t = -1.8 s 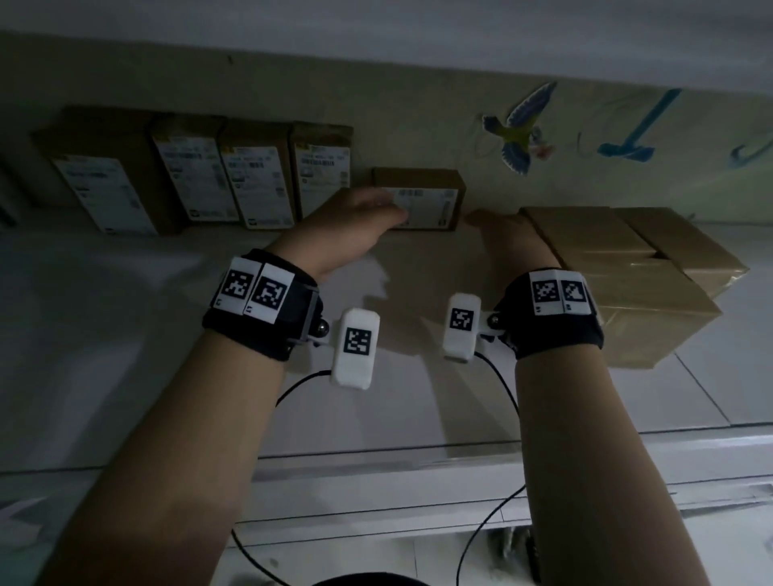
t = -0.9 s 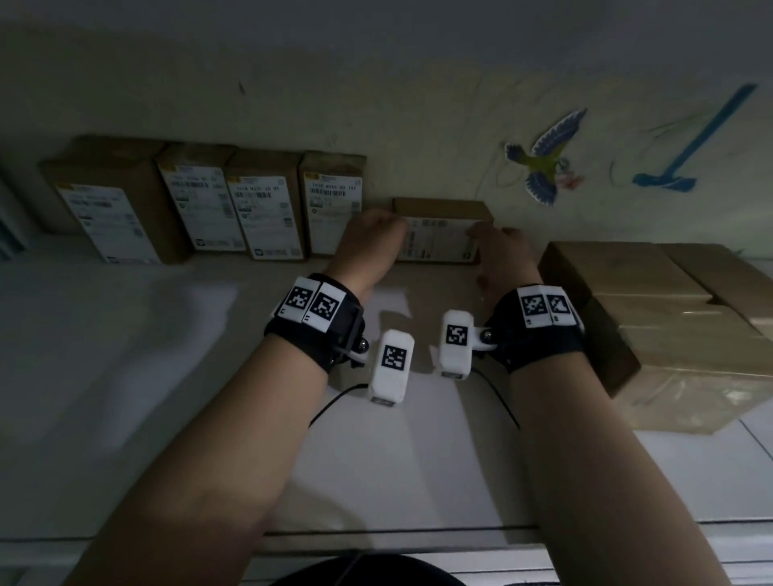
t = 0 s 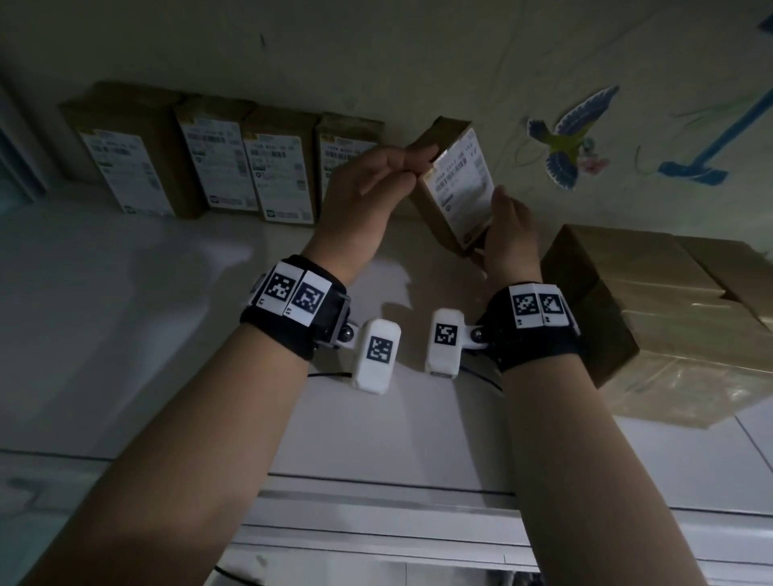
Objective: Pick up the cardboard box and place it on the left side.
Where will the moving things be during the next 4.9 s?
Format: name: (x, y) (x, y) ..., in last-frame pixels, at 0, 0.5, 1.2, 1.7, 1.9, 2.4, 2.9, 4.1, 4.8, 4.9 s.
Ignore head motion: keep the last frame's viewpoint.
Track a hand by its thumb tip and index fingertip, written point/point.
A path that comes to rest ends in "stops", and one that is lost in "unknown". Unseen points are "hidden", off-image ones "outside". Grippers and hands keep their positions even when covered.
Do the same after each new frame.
small slim cardboard box with label: (455, 185) (421, 167) (445, 175) (476, 148) (470, 152) (461, 171) (410, 188) (411, 179) (419, 176) (419, 176)
left hand: (413, 180)/(426, 165) (411, 183)/(371, 124) (430, 162)/(421, 139) (394, 167)/(394, 157) (384, 157)/(394, 138) (383, 147)/(383, 147) (375, 160)/(370, 166) (358, 169)/(364, 167) (468, 159)/(456, 168) (487, 190)/(484, 189)
right hand: (497, 187)/(476, 195) (464, 191)/(440, 206) (471, 170)/(439, 194) (481, 171)/(471, 176) (477, 179)/(480, 172) (465, 188)/(473, 175) (410, 187)/(426, 176) (421, 206)/(433, 224) (523, 198)/(496, 199) (557, 205)/(526, 204)

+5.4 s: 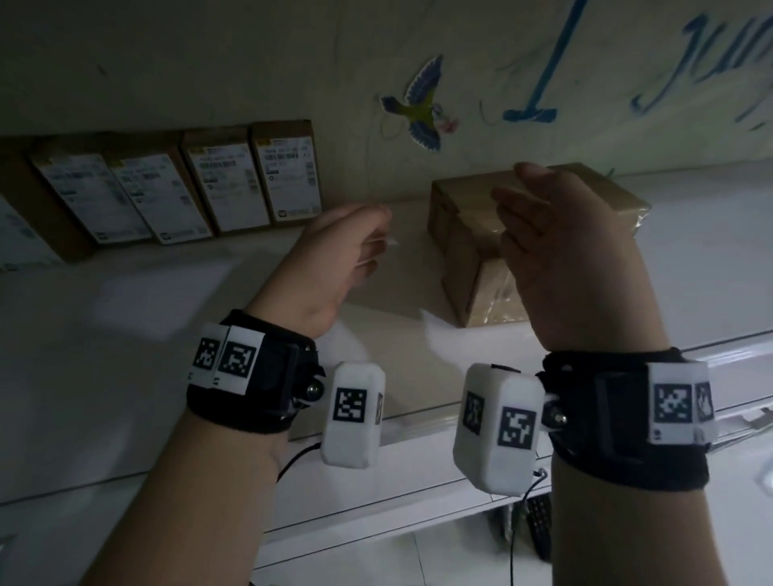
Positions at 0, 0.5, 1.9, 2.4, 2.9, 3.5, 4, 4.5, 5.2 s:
glossy taped cardboard box with blue-marked label: (486, 272) (486, 272) (450, 225) (407, 227) (375, 240) (390, 222) (411, 225) (424, 203) (450, 295)
left hand: (387, 216)/(396, 219) (468, 239)/(465, 230) (429, 253)/(362, 150) (444, 251)/(433, 236) (382, 248)/(358, 251) (366, 299)/(362, 238) (374, 216)/(399, 214) (421, 249)/(405, 214) (451, 341)/(418, 200)
right hand: (534, 185)/(508, 165) (600, 202)/(594, 184) (468, 269)/(458, 252) (464, 295)/(452, 215) (422, 306)/(403, 234) (493, 298)/(462, 215) (448, 303)/(452, 223) (450, 252)/(424, 227) (466, 317)/(479, 184)

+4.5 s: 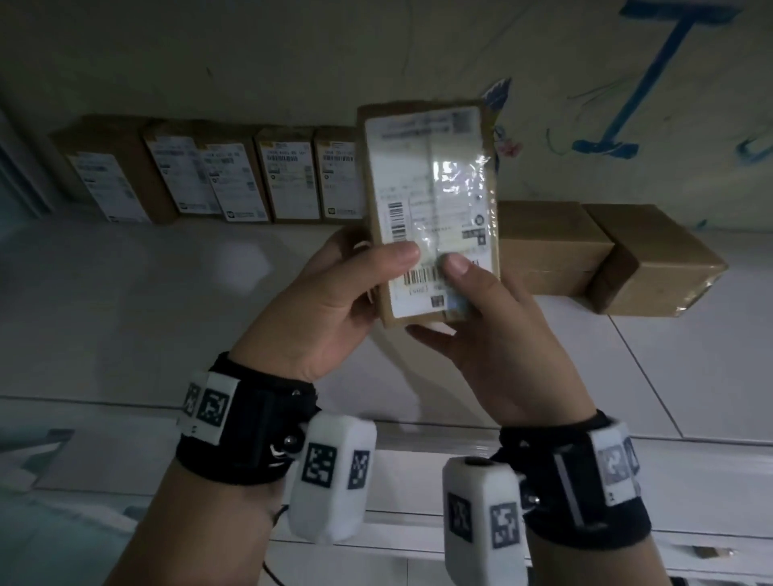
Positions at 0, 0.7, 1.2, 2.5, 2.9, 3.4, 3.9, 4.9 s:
glossy taped cardboard box with blue-marked label: (429, 213) (425, 308) (412, 225) (378, 185) (393, 179) (384, 172) (368, 174) (442, 136)
left hand: (416, 257)/(421, 224) (420, 352)/(428, 210) (418, 213)/(380, 165) (337, 165)/(330, 153) (328, 181)/(324, 163) (335, 180)/(334, 148) (328, 175)/(330, 153) (466, 204)/(489, 191)
right hand: (444, 265)/(436, 239) (434, 329)/(480, 200) (457, 250)/(485, 184) (373, 205)/(436, 166) (387, 214)/(419, 182) (385, 204)/(427, 215) (400, 225)/(413, 235) (540, 245)/(537, 250)

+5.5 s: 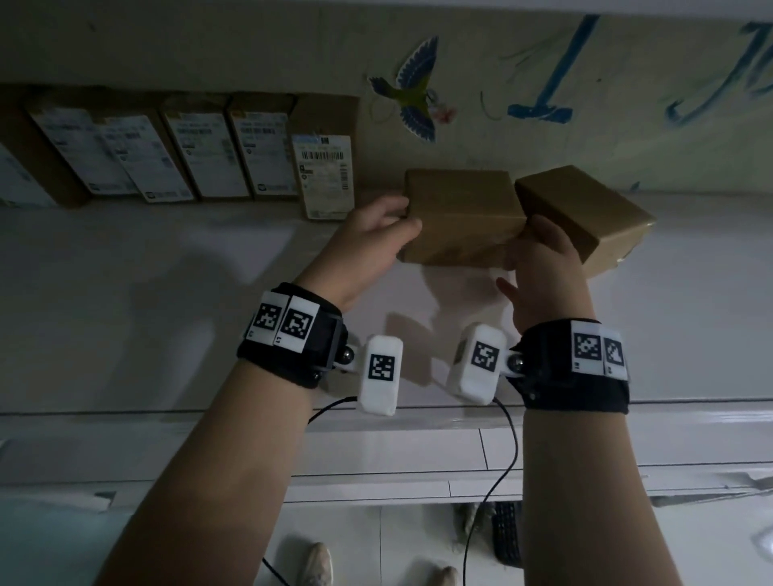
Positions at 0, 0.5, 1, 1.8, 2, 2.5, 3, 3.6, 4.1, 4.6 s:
brown cardboard box with white label: (463, 217) (410, 207) (359, 197) (344, 186) (366, 215) (383, 188) (406, 182) (398, 151) (395, 155) (393, 156)
left hand: (414, 218)/(413, 204) (382, 202)/(411, 177) (309, 188)/(297, 121) (263, 192)/(261, 175) (324, 240)/(329, 178) (401, 233)/(344, 148) (388, 164)/(353, 135) (354, 147)/(341, 139) (329, 150)/(330, 131) (353, 135)/(347, 106)
right hand: (511, 256)/(531, 217) (438, 262)/(467, 197) (399, 188)/(388, 227) (354, 175)/(335, 154) (391, 166)/(367, 164) (378, 140)/(420, 126) (416, 158)/(435, 121) (360, 159)/(400, 164) (375, 156)/(380, 164) (396, 144)/(394, 149)

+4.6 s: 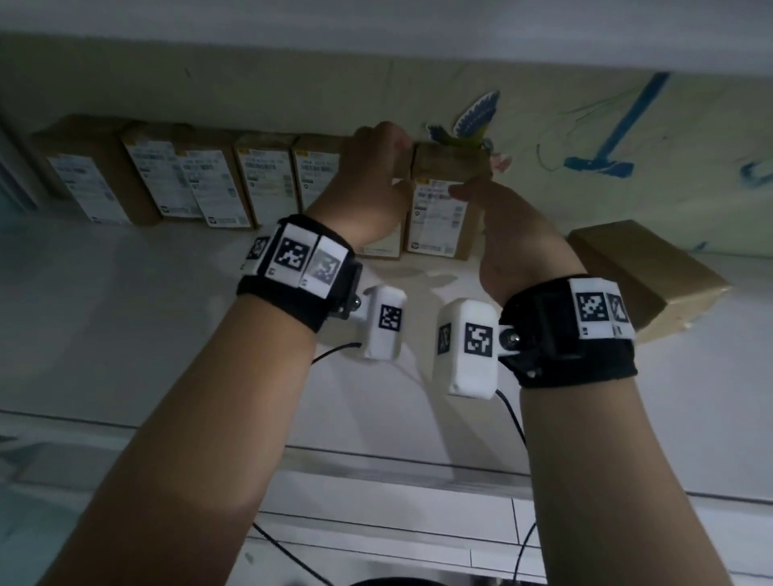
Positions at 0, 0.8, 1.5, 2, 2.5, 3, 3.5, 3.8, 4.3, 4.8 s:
wide taped cardboard box with white label: (652, 277) (652, 277) (566, 280) (483, 269) (471, 231) (442, 195) (488, 228) (475, 227) (529, 241) (523, 209)
left hand: (409, 179)/(406, 151) (576, 241)/(561, 238) (611, 262)/(575, 264) (518, 248)/(477, 248) (491, 223)/(450, 214) (464, 251)/(466, 208) (469, 207)/(443, 213) (493, 250)/(486, 225) (514, 172)/(509, 169) (492, 171)/(461, 188)
right hand: (452, 190)/(449, 195) (582, 196)/(581, 177) (642, 236)/(642, 249) (557, 252)/(546, 219) (501, 234)/(496, 233) (526, 225)/(463, 251) (546, 213)/(575, 182) (509, 226)/(572, 190) (536, 248)/(594, 204) (553, 207)/(570, 186)

